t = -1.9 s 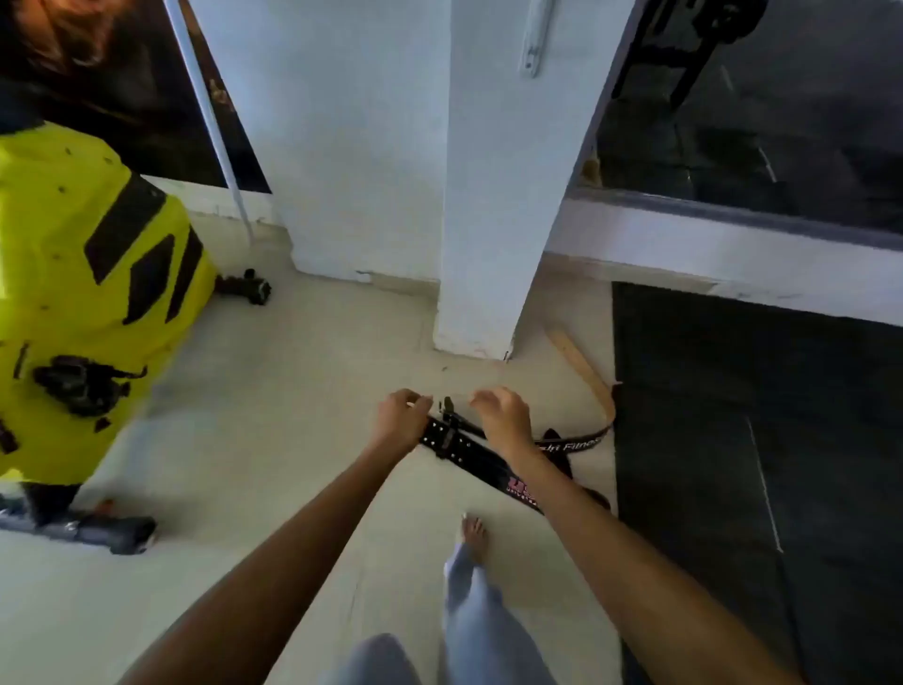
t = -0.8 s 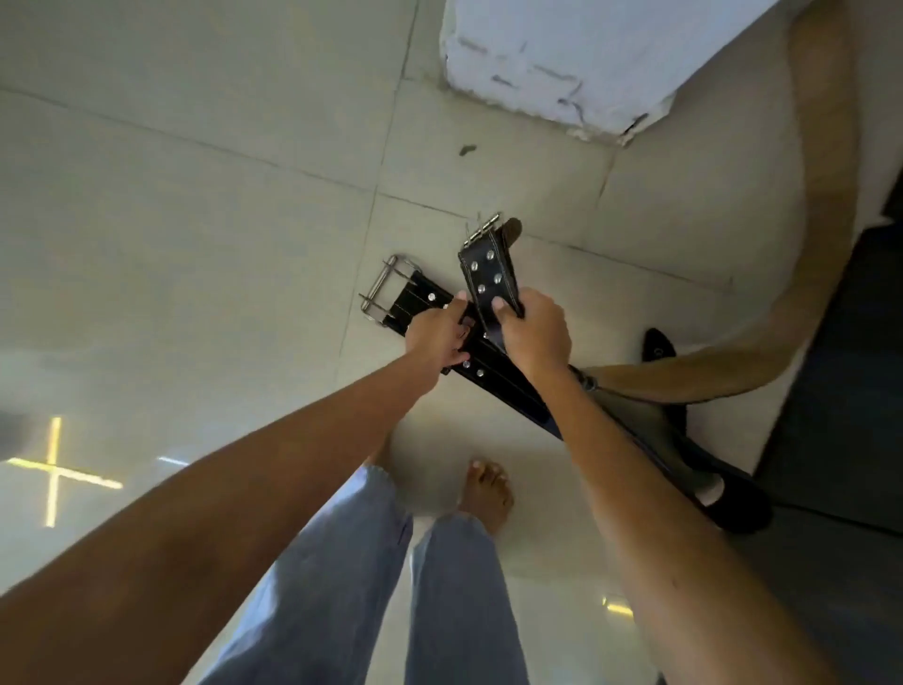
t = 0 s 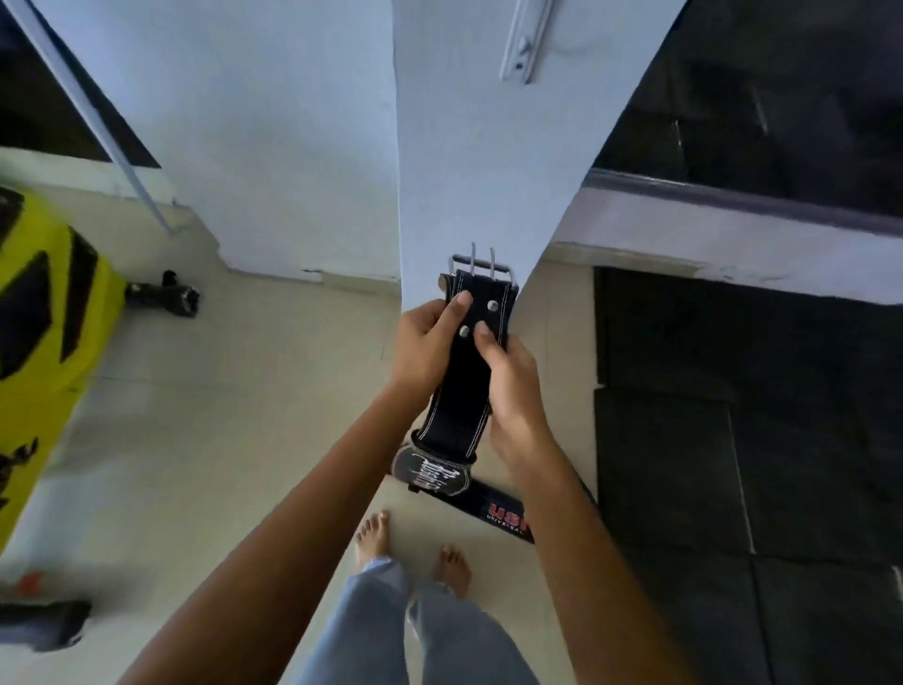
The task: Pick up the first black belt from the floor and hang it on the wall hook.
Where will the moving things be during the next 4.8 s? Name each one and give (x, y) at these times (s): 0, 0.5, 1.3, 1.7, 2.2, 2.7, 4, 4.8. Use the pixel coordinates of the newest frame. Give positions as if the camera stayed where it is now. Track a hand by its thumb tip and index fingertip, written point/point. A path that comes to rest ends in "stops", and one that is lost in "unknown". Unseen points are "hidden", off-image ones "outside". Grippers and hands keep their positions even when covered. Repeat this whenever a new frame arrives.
black Rishi Fitness belt with white lettering: (440, 459) (431, 468) (425, 484) (436, 463) (457, 482) (453, 482) (418, 457) outside
left hand: (471, 291)/(461, 338) (456, 187)/(443, 271) (463, 211)/(449, 282) (472, 417)/(460, 401) (474, 213)/(470, 258) (480, 448)/(480, 423) (467, 148)/outside unknown
right hand: (474, 329)/(465, 334) (438, 436)/(438, 403) (444, 408)/(442, 373) (548, 251)/(547, 230) (502, 297)/(493, 257) (507, 328)/(498, 304) (499, 153)/(634, 2) unknown

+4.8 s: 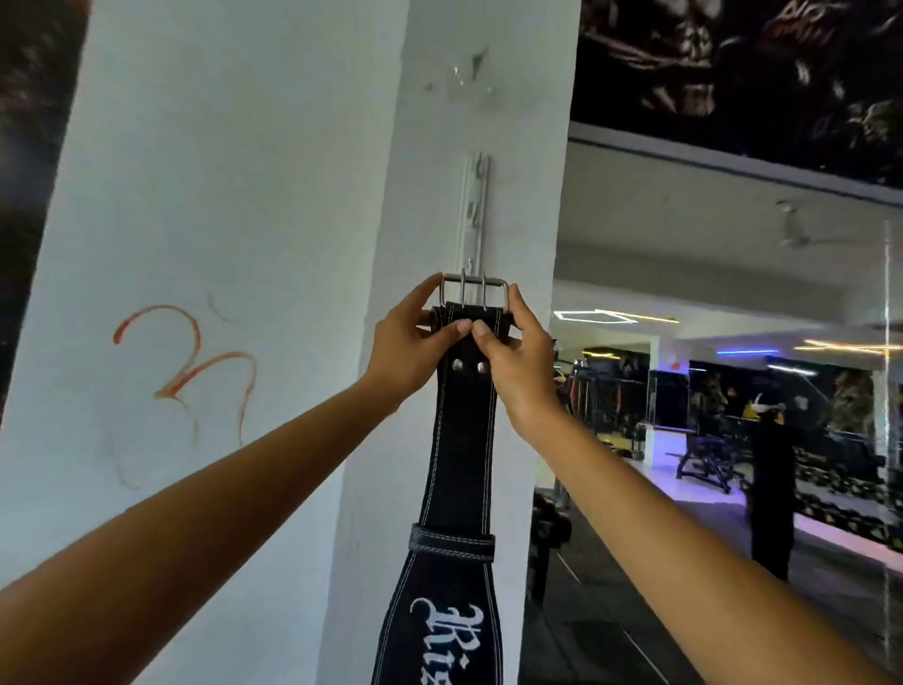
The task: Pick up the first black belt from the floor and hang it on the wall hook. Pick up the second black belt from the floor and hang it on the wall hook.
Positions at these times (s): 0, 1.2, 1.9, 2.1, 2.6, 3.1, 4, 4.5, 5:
black Rishi Fitness belt with white lettering: (446, 636) outside stops
left hand: (469, 319)/(442, 272) (438, 594)/(430, 533) outside outside unknown
right hand: (473, 319)/(509, 279) (447, 568)/(466, 515) outside outside unknown

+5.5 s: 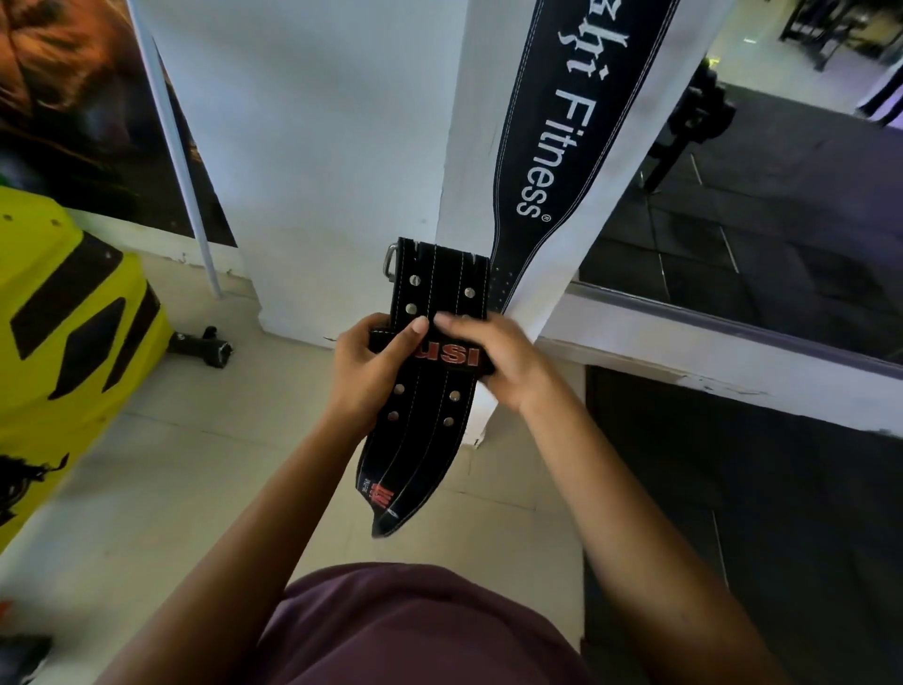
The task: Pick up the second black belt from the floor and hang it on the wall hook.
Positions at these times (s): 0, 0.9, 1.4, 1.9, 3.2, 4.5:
black USI belt with red logo: (392, 483) (397, 490) (430, 476) (425, 468) (442, 378) outside
left hand: (422, 319)/(418, 335) (413, 290)/(404, 309) (432, 413)/(435, 389) (448, 307)/(443, 296) (462, 130)/(500, 184) unknown
right hand: (441, 320)/(434, 318) (426, 352)/(422, 336) (454, 321)/(453, 316) (454, 352)/(453, 337) (564, 187)/(527, 205) unknown

